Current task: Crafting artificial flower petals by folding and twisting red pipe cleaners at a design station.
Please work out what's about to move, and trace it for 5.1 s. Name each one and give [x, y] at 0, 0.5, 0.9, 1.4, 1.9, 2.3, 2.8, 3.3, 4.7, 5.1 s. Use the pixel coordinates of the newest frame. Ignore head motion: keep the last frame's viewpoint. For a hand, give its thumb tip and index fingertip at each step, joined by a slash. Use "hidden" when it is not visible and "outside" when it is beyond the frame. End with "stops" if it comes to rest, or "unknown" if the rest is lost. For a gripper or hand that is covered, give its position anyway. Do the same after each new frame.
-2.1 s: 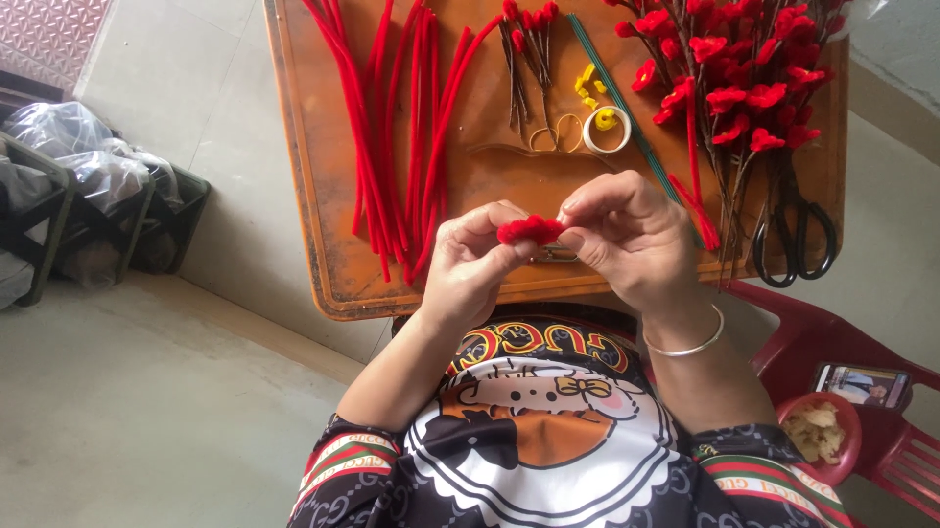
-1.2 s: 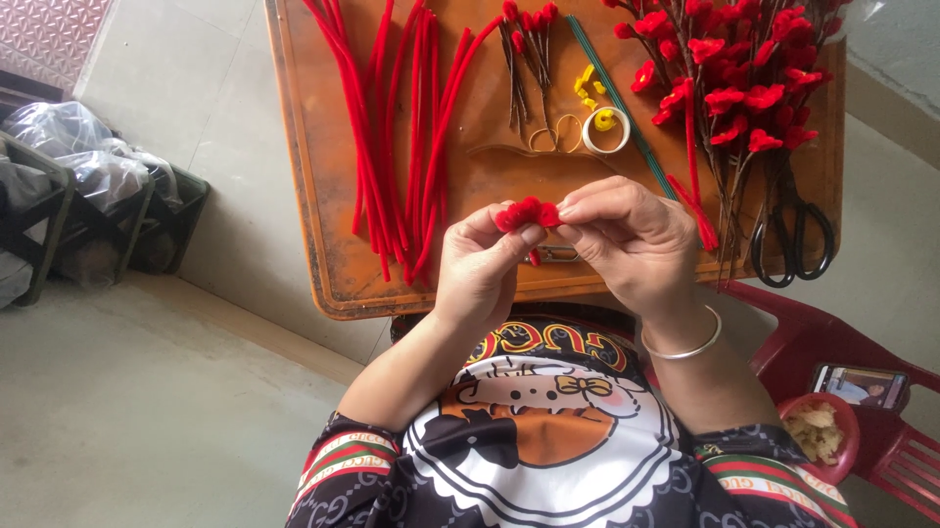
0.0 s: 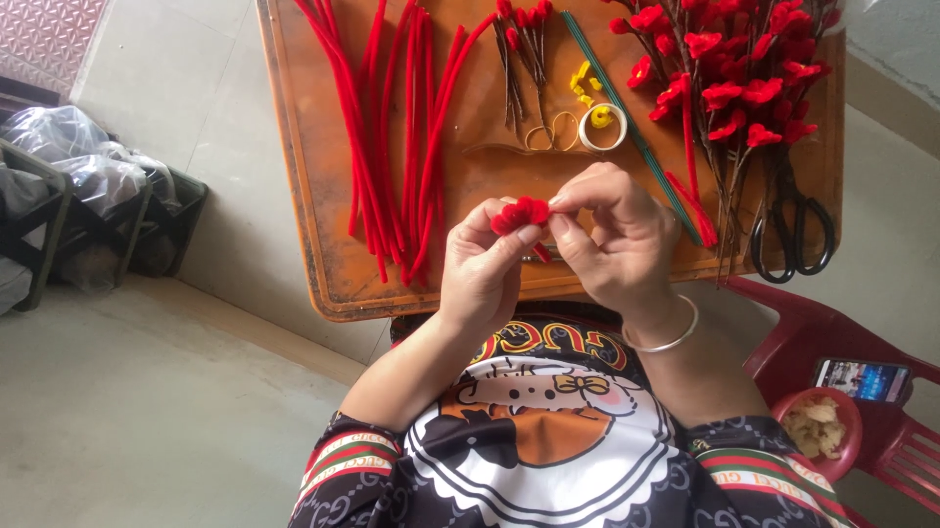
red pipe cleaner flower: [520, 216] [516, 211] [524, 218] [522, 213] [550, 253] [519, 222] [539, 229] [529, 215] [540, 265] [539, 264]
left hand: [535, 226]/[525, 221] [527, 223]/[522, 220] [540, 230]/[539, 225] [540, 228]/[529, 234] [525, 255]/[540, 251] [524, 227]/[520, 229] [537, 228]/[534, 217] [527, 230]/[526, 202] [536, 253]/[539, 240] [535, 257]/[538, 249]
right hand: [550, 208]/[555, 209] [562, 201]/[555, 195] [549, 239]/[551, 234] [547, 222]/[551, 215] [555, 241]/[545, 249] [535, 238]/[541, 206] [535, 232]/[545, 228] [534, 228]/[538, 211] [548, 245]/[545, 244] [541, 245]/[554, 250]

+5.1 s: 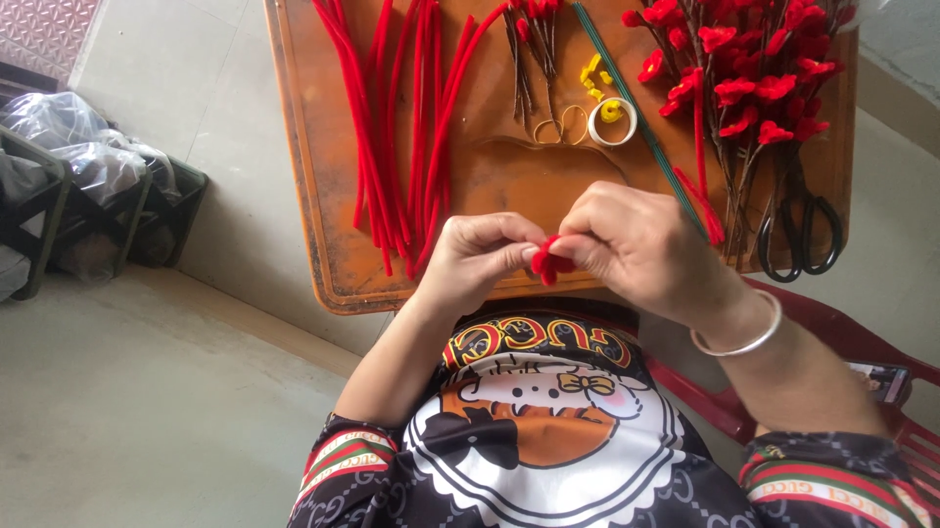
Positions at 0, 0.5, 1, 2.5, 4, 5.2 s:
red pipe cleaner flower: [549, 260] [547, 240] [547, 246] [529, 233] [544, 209] [524, 214]
left hand: [544, 252]/[547, 244] [537, 234]/[536, 221] [540, 236]/[541, 231] [511, 232]/[510, 219] [550, 230]/[535, 208] [503, 213]/[517, 211]
right hand: [553, 240]/[565, 246] [541, 259]/[552, 203] [544, 239]/[546, 226] [542, 255]/[555, 220] [547, 213]/[546, 223] [551, 256]/[551, 237]

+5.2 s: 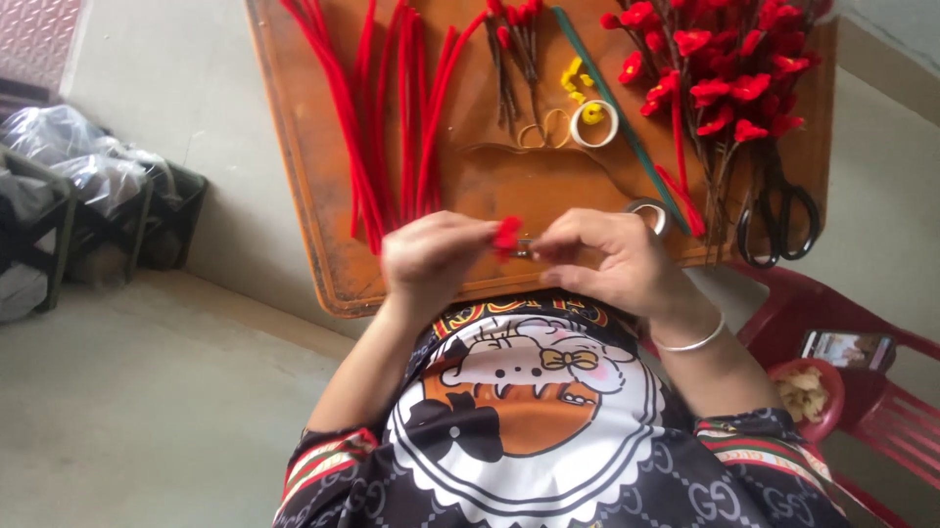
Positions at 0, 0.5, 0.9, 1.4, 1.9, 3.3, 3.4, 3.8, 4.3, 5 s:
red pipe cleaner flower: [507, 236] [434, 257] [442, 254] [467, 248] [485, 256] [496, 250] [491, 250] [485, 261] [487, 229] [491, 248]
small yellow pipe cleaner piece: hidden hidden hidden hidden [492, 244] [499, 251] [499, 252] [489, 258] [492, 225] [490, 242]
left hand: [488, 236]/[500, 233] [424, 258]/[432, 244] [432, 257]/[439, 241] [457, 250]/[469, 236] [488, 260]/[484, 239] [493, 255]/[489, 241] [487, 252]/[487, 241] [482, 263]/[481, 253] [485, 241]/[475, 229] [481, 249]/[476, 236]
right hand: [534, 271]/[533, 253] [622, 99]/[621, 102] [593, 84]/[599, 80] [607, 111]/[602, 119] [505, 237]/[485, 226] [500, 242]/[497, 243] [507, 240]/[499, 241] [483, 276]/[475, 222] [478, 264]/[480, 237] [472, 259]/[468, 204]

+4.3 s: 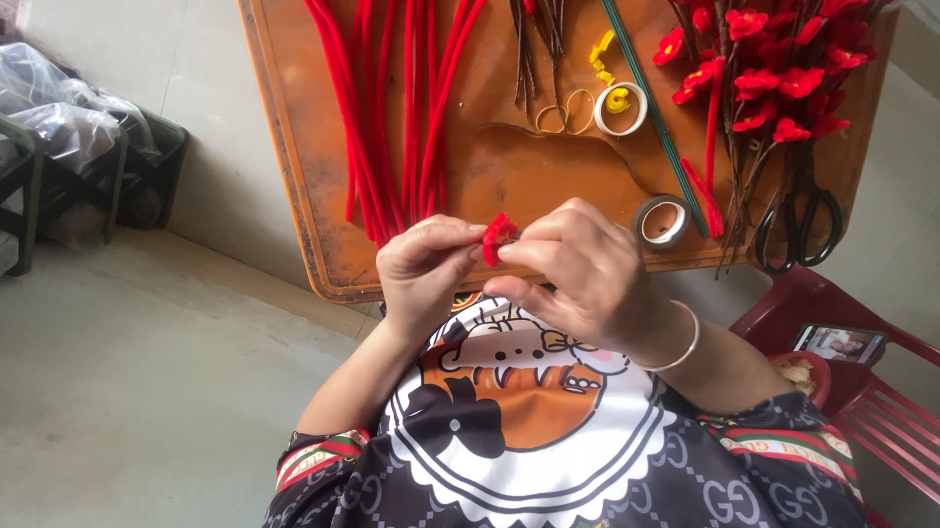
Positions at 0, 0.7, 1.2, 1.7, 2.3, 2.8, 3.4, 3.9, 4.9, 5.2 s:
red pipe cleaner flower: [499, 239] [502, 258] [504, 264] [502, 244] [506, 260] [505, 264] [509, 265] [516, 263] [519, 248] [519, 250]
left hand: [495, 247]/[485, 233] [490, 254]/[484, 238] [497, 257]/[489, 247] [506, 249]/[501, 243] [496, 256]/[490, 245] [504, 259]/[495, 247] [503, 266]/[496, 251] [513, 261]/[505, 255] [521, 254]/[511, 243] [511, 253]/[512, 250]
right hand: [490, 283]/[493, 254] [482, 274]/[482, 217] [495, 273]/[488, 242] [508, 260]/[500, 258] [504, 280]/[499, 229] [506, 272]/[497, 256] [505, 275]/[495, 243] [515, 272]/[507, 253] [520, 258]/[530, 249] [521, 255]/[524, 248]

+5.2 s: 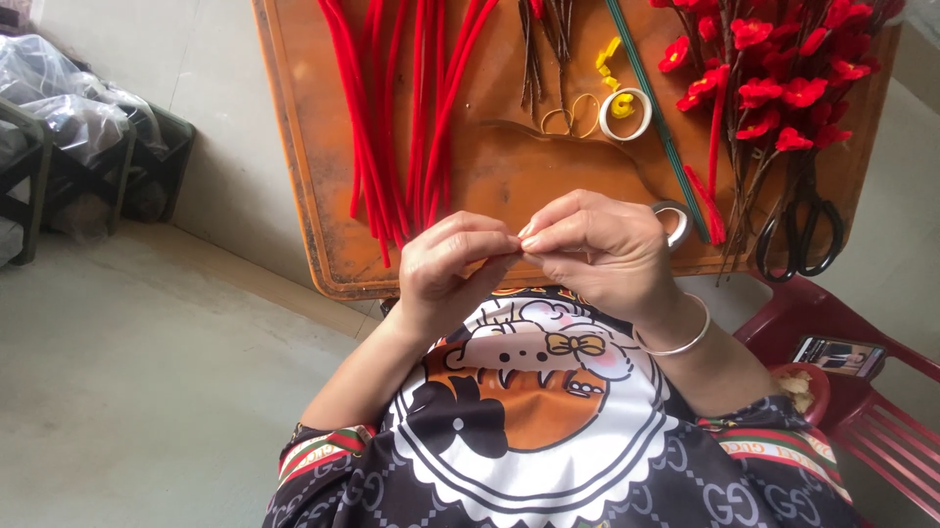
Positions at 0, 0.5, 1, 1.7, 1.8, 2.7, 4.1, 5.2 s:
red pipe cleaner flower: [523, 249] [503, 259] [503, 267] [514, 259] [519, 258] [548, 278] [536, 290] [544, 266]
left hand: [514, 252]/[516, 249] [491, 256]/[489, 247] [495, 263]/[493, 254] [505, 265]/[491, 256] [511, 263]/[502, 255] [548, 283]/[542, 275] [538, 292]/[544, 286] [543, 292]/[539, 282]
right hand: [525, 254]/[528, 247] [509, 282]/[514, 231] [511, 277]/[508, 250] [517, 281]/[521, 239] [515, 290]/[521, 242] [550, 278]/[564, 274] [564, 313]/[547, 311] [549, 280]/[550, 275]

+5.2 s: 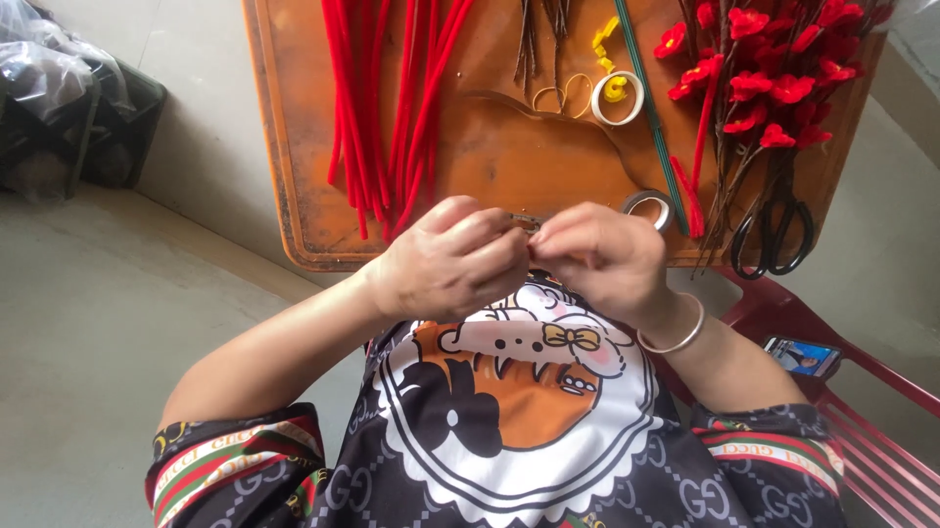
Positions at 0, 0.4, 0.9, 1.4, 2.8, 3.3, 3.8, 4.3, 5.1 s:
red pipe cleaner flower: [530, 243] [523, 254] [530, 263] [531, 251] [544, 244] [538, 242] [539, 233] [535, 225] [449, 186]
left hand: [528, 270]/[524, 260] [525, 266]/[521, 265] [530, 268]/[516, 266] [525, 258]/[517, 258] [528, 240]/[525, 234] [523, 246]/[521, 229] [535, 236]/[537, 224] [531, 228]/[531, 219] [455, 197]/[459, 161]
right hand: [534, 258]/[536, 253] [533, 283]/[522, 286] [541, 270]/[541, 267] [536, 255]/[541, 247] [547, 267]/[556, 218] [543, 253]/[547, 215] [541, 241]/[540, 226] [532, 231]/[540, 230] [513, 133]/[504, 117]

